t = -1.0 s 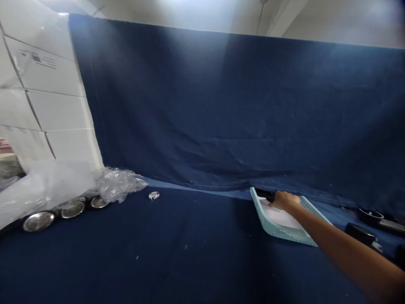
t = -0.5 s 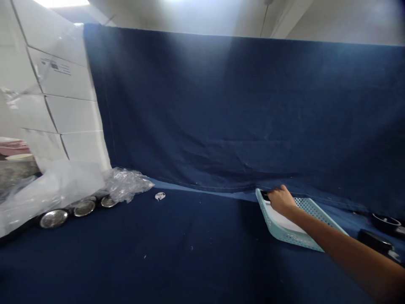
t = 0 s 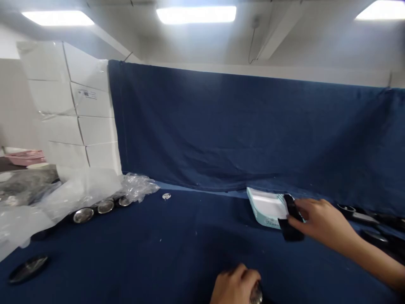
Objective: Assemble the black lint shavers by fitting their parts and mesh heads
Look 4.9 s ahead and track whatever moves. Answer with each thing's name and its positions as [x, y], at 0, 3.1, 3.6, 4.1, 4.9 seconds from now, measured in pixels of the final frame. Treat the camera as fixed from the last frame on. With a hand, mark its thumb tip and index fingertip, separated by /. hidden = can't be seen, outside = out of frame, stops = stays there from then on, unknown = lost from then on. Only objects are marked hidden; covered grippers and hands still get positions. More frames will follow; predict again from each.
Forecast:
black lint shaver body: [292, 219] hidden hidden hidden [235, 272]
small white blade rotor: [166, 197] [166, 197] [166, 197] [167, 197] [210, 244]

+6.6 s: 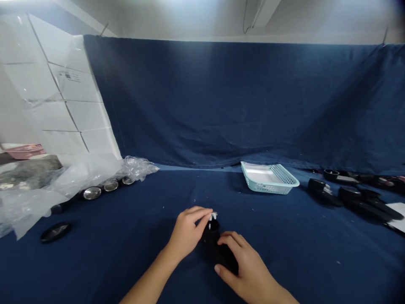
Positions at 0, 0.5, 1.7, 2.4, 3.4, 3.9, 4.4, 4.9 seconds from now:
small white blade rotor: [213, 216] [213, 220] [211, 223] [210, 224] [208, 226] stops
left hand: [208, 215]/[215, 212] [209, 217]/[215, 218] [209, 220]/[211, 223] [205, 222]/[213, 219] [205, 223]/[209, 227] [205, 222]/[212, 226] [203, 222]/[214, 222] [208, 227]/[212, 225]

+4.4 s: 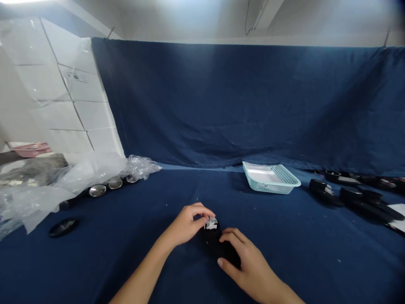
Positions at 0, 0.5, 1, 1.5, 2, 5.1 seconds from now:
black lint shaver body: [221, 247] [221, 246] [221, 246] [222, 246] [219, 248] [214, 255]
left hand: [206, 219]/[217, 219] [211, 224]/[215, 222] [212, 225]/[211, 223] [210, 209]/[209, 226] [202, 197]/[205, 208] unknown

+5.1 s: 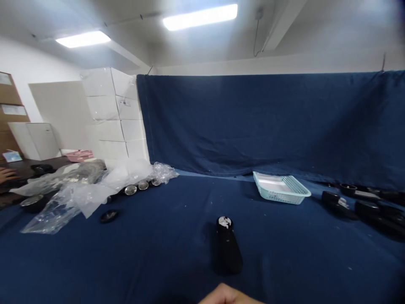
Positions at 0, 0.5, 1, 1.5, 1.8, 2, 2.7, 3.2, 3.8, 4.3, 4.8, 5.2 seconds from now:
black lint shaver body: [228, 247] [228, 247] [228, 247] [228, 247] [228, 247] [228, 247] [228, 247] [228, 247] [228, 247] [229, 241] [227, 240] [225, 239]
round black-rimmed mesh head: [109, 216] [109, 216] [109, 216] [109, 216] [109, 216] [109, 216] [109, 216] [109, 216] [168, 212] [227, 209] stops

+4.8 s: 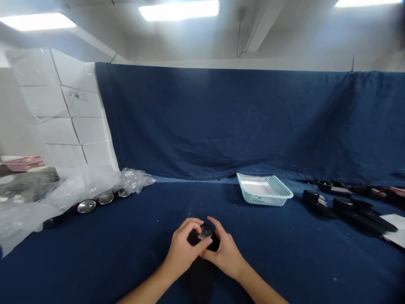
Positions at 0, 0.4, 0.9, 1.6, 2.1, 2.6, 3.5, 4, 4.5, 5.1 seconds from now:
black lint shaver body: [203, 267] [201, 266] [202, 267] [201, 260] [201, 251] [217, 241] [206, 243] [206, 241] [213, 239] [212, 239]
round black-rimmed mesh head: [205, 231] [206, 229] [207, 233] [202, 231] [194, 222] [196, 226] [182, 237] [184, 234] [191, 230] [190, 230]
left hand: [207, 238]/[201, 236] [207, 239]/[204, 234] [209, 243]/[210, 231] [207, 241]/[205, 228] [201, 230]/[197, 220] [201, 232]/[200, 223] [192, 220]/[195, 234] [189, 218]/[201, 231] [200, 239]/[200, 218] [199, 236]/[200, 217]
right hand: [201, 253]/[207, 218] [202, 252]/[207, 219] [208, 247]/[214, 215] [205, 244]/[207, 221] [214, 229]/[203, 227] [218, 229]/[217, 219] [205, 254]/[208, 226] [206, 250]/[209, 223] [216, 234]/[216, 220] [215, 238]/[216, 220]

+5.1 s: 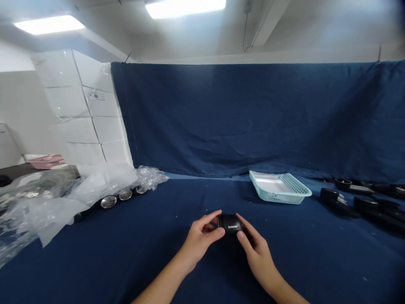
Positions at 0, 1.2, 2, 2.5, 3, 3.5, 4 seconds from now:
black lint shaver body: [237, 234] [244, 242] stops
round black-rimmed mesh head: [220, 224] [224, 229] [222, 230] [222, 231] [221, 233] [222, 231] [220, 230]
left hand: [225, 230]/[222, 212] [230, 251]/[236, 236] [226, 244]/[223, 214] [224, 240]/[225, 220] [220, 224]/[215, 220] [220, 226]/[215, 217] [225, 236]/[221, 221]
right hand: [239, 232]/[237, 215] [241, 220]/[232, 228] [239, 221]/[230, 225] stops

